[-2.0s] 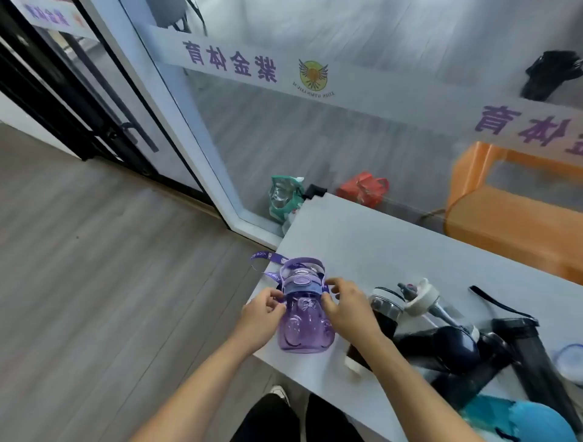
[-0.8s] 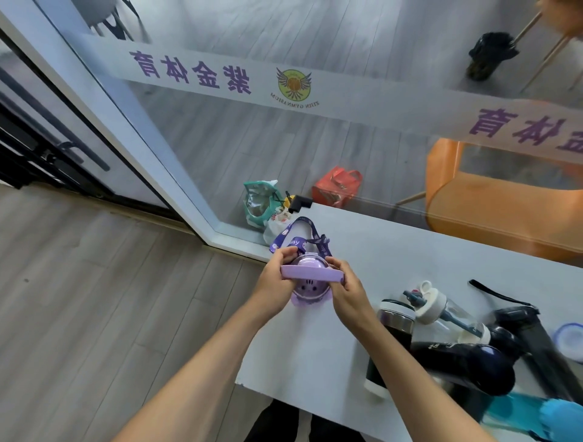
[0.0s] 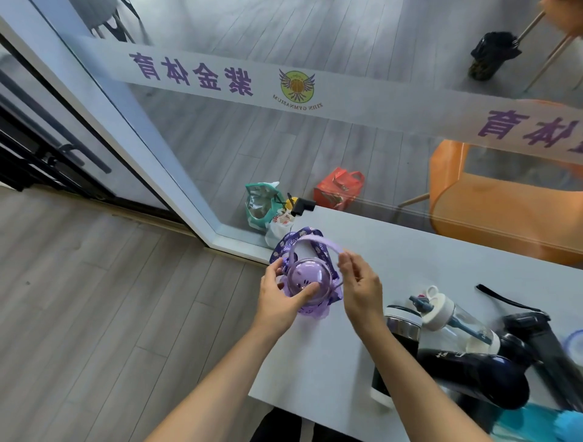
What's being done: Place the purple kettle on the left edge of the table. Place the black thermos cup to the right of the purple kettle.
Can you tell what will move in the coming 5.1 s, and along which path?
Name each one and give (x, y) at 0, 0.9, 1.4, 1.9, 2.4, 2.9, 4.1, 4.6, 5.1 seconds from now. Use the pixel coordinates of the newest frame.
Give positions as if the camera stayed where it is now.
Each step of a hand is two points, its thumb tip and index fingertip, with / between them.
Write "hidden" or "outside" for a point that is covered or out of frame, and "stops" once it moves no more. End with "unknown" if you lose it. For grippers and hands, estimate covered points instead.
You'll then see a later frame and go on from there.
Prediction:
purple kettle with handle and strap: (310, 283) (323, 249) (330, 215) stops
black thermos cup with silver band: (399, 346) (399, 346) (399, 346) (399, 346) (399, 346) (399, 346) (384, 348) (364, 395) (360, 362)
left hand: (318, 288)/(288, 261) (318, 230)/(305, 231) (324, 194)/(318, 199) (321, 196)/(311, 200) (310, 206)/(301, 207) (332, 315)/(337, 310) (367, 376)/(357, 342) (330, 389)/(332, 366) (349, 350)/(344, 337)
right hand: (344, 256)/(336, 258) (346, 234)/(338, 238) (351, 198)/(345, 205) (348, 196)/(344, 203) (361, 214)/(360, 219) (362, 355)/(366, 340) (391, 369)/(389, 351) (387, 382)/(373, 380) (375, 346)/(367, 343)

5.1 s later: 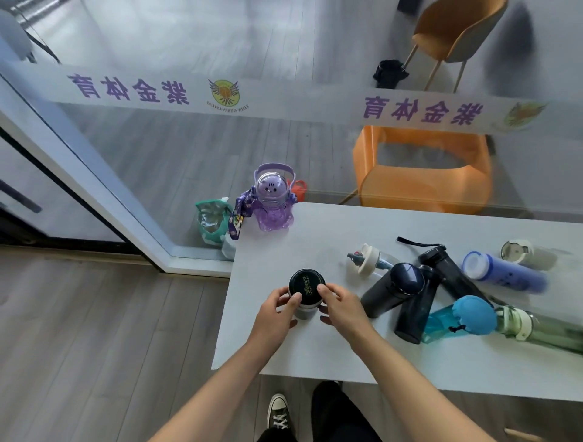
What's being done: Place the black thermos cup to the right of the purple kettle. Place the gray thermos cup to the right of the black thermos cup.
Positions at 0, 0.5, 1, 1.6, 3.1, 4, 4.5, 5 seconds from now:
black thermos cup with silver band: (306, 292) (323, 217) (332, 198) (331, 198) stops
tall dark gray thermos cup: (393, 289) (393, 289) (393, 289) (393, 289) (410, 274) (387, 194) (384, 197) (383, 197)
left hand: (298, 290)/(295, 286) (320, 214)/(313, 216) (329, 192)/(325, 193) (326, 189)/(319, 192) (421, 267)/(411, 263) (392, 186)/(381, 186) (387, 188)/(376, 188) (385, 185)/(375, 187)
right hand: (317, 281)/(314, 287) (336, 205)/(333, 216) (344, 185)/(341, 193) (345, 182)/(343, 191) (430, 262)/(422, 265) (403, 179)/(397, 183) (399, 181)/(394, 186) (399, 177)/(391, 186)

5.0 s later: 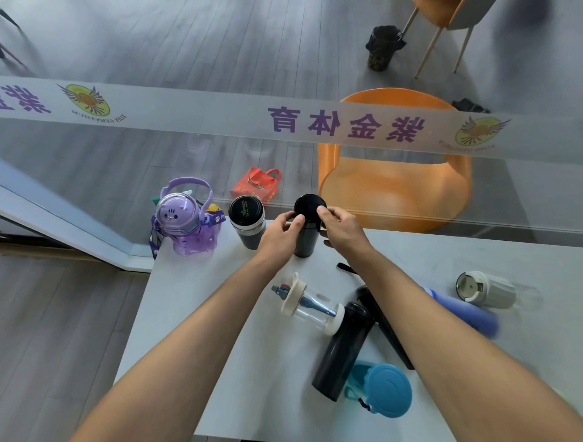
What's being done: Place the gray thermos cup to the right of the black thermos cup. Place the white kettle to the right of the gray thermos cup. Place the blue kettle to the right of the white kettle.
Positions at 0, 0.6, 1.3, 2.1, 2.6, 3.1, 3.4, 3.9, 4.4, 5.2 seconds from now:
clear kettle with white lid and straw: (310, 303) (310, 303) (292, 289) (361, 236) (352, 241) (356, 240) stops
blue kettle with round lid: (380, 388) (380, 388) (380, 388) (380, 388) (380, 388) (380, 388) (380, 388) (379, 381) (402, 379) (422, 248)
left hand: (301, 215)/(297, 213) (275, 275)/(272, 274) (281, 295)/(277, 289) (354, 247)/(352, 234) (344, 254)/(342, 238) (344, 252)/(342, 236) (342, 295)/(347, 283) (364, 378)/(366, 365) (398, 387)/(397, 372) (415, 254)/(419, 243)
right hand: (318, 206)/(316, 212) (318, 258)/(318, 263) (308, 275)/(311, 279) (381, 234)/(378, 233) (374, 239)/(372, 236) (378, 238)/(377, 236) (387, 267)/(385, 263) (416, 376)/(409, 384) (437, 385)/(432, 382) (448, 245)/(435, 243)

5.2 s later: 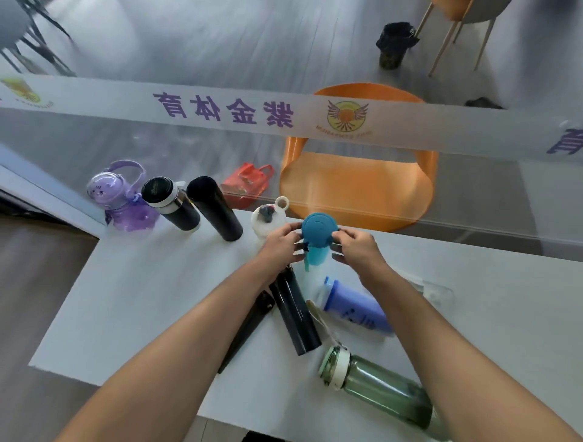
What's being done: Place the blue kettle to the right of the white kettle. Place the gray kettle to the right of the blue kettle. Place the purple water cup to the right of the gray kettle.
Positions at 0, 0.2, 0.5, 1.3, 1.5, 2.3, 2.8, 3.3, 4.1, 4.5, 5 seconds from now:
clear kettle with gray lid and sleeve: (428, 293) (428, 293) (428, 293) (428, 293) (428, 293) (400, 282) (411, 269) (375, 244) stops
blue-purple water cup: (357, 306) (357, 306) (357, 306) (357, 306) (357, 306) (357, 306) (357, 306) (357, 306) (355, 303) (367, 295) (388, 305)
left hand: (297, 240)/(307, 230) (302, 237)/(312, 225) (308, 233)/(319, 224) (310, 309)/(322, 305) (328, 329)/(341, 327) (370, 309)/(376, 302) (403, 273)/(398, 267) (359, 257)/(365, 244) (330, 299)/(318, 285) (349, 299)/(351, 271) (388, 309)/(381, 281)
right hand: (337, 233)/(330, 232) (340, 229)/(334, 226) (342, 228)/(338, 227) (359, 311)/(357, 304) (378, 333)/(375, 324) (399, 297)/(405, 267) (423, 286)/(428, 259) (402, 246)/(388, 237) (375, 315)/(375, 297) (377, 325)/(381, 298) (411, 303)/(403, 302)

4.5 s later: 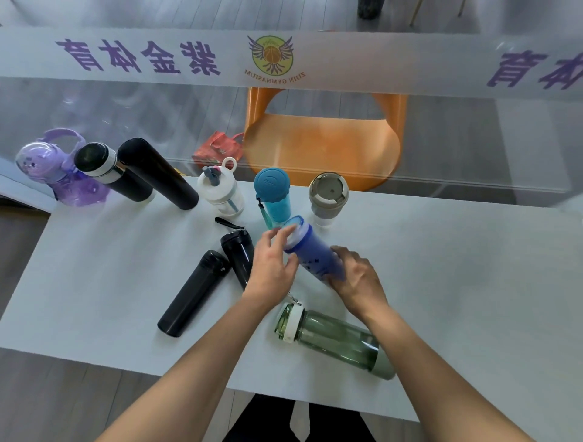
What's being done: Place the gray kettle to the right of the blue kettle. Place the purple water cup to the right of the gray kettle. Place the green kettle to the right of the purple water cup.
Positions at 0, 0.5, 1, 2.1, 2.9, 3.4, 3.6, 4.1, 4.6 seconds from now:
blue-purple water cup: (314, 251) (329, 257) (382, 222) (380, 200) (383, 204) stops
translucent green kettle: (334, 339) (334, 339) (334, 339) (334, 339) (334, 339) (330, 329) (331, 328) (335, 321) (392, 328)
left hand: (293, 255)/(295, 227) (326, 260)/(320, 234) (375, 229)/(369, 217) (371, 200)/(371, 193) (349, 253)/(345, 242) (287, 352)/(284, 337) (296, 364)/(298, 337) (309, 351)/(290, 336) (388, 374)/(377, 333)
right hand: (326, 278)/(331, 253) (351, 253)/(347, 254) (400, 222)/(401, 221) (399, 193)/(395, 194) (409, 237)/(418, 229) (325, 363)/(326, 321) (359, 364)/(352, 323) (367, 372)/(372, 329) (384, 373)/(407, 334)

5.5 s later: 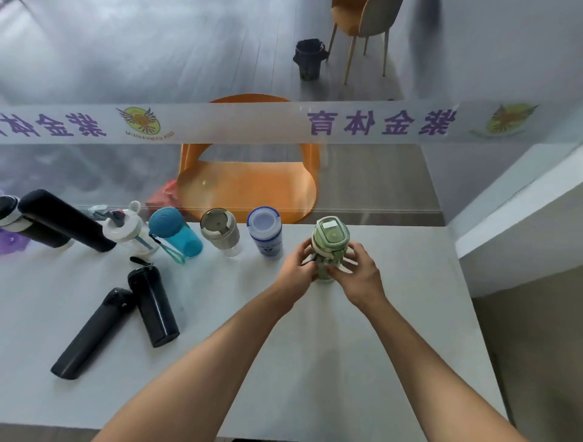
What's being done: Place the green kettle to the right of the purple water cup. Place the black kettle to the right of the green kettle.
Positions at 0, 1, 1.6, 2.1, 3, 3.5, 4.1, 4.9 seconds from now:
translucent green kettle: (329, 246) (329, 226) stops
black kettle with wrist strap: (153, 305) (153, 305) (153, 305) (160, 314) (220, 316) (353, 284) (400, 228) (393, 233)
left hand: (316, 266)/(320, 241) (305, 257)/(307, 239) (166, 325)/(169, 309) (142, 337)/(146, 320) (201, 306)/(211, 312) (340, 280)/(345, 283) (384, 230)/(389, 229) (304, 291)/(312, 289)
right hand: (326, 267)/(340, 244) (336, 257)/(347, 244) (210, 320)/(212, 314) (159, 333)/(167, 324) (241, 302)/(234, 309) (368, 287)/(370, 287) (416, 220)/(413, 223) (335, 280)/(333, 280)

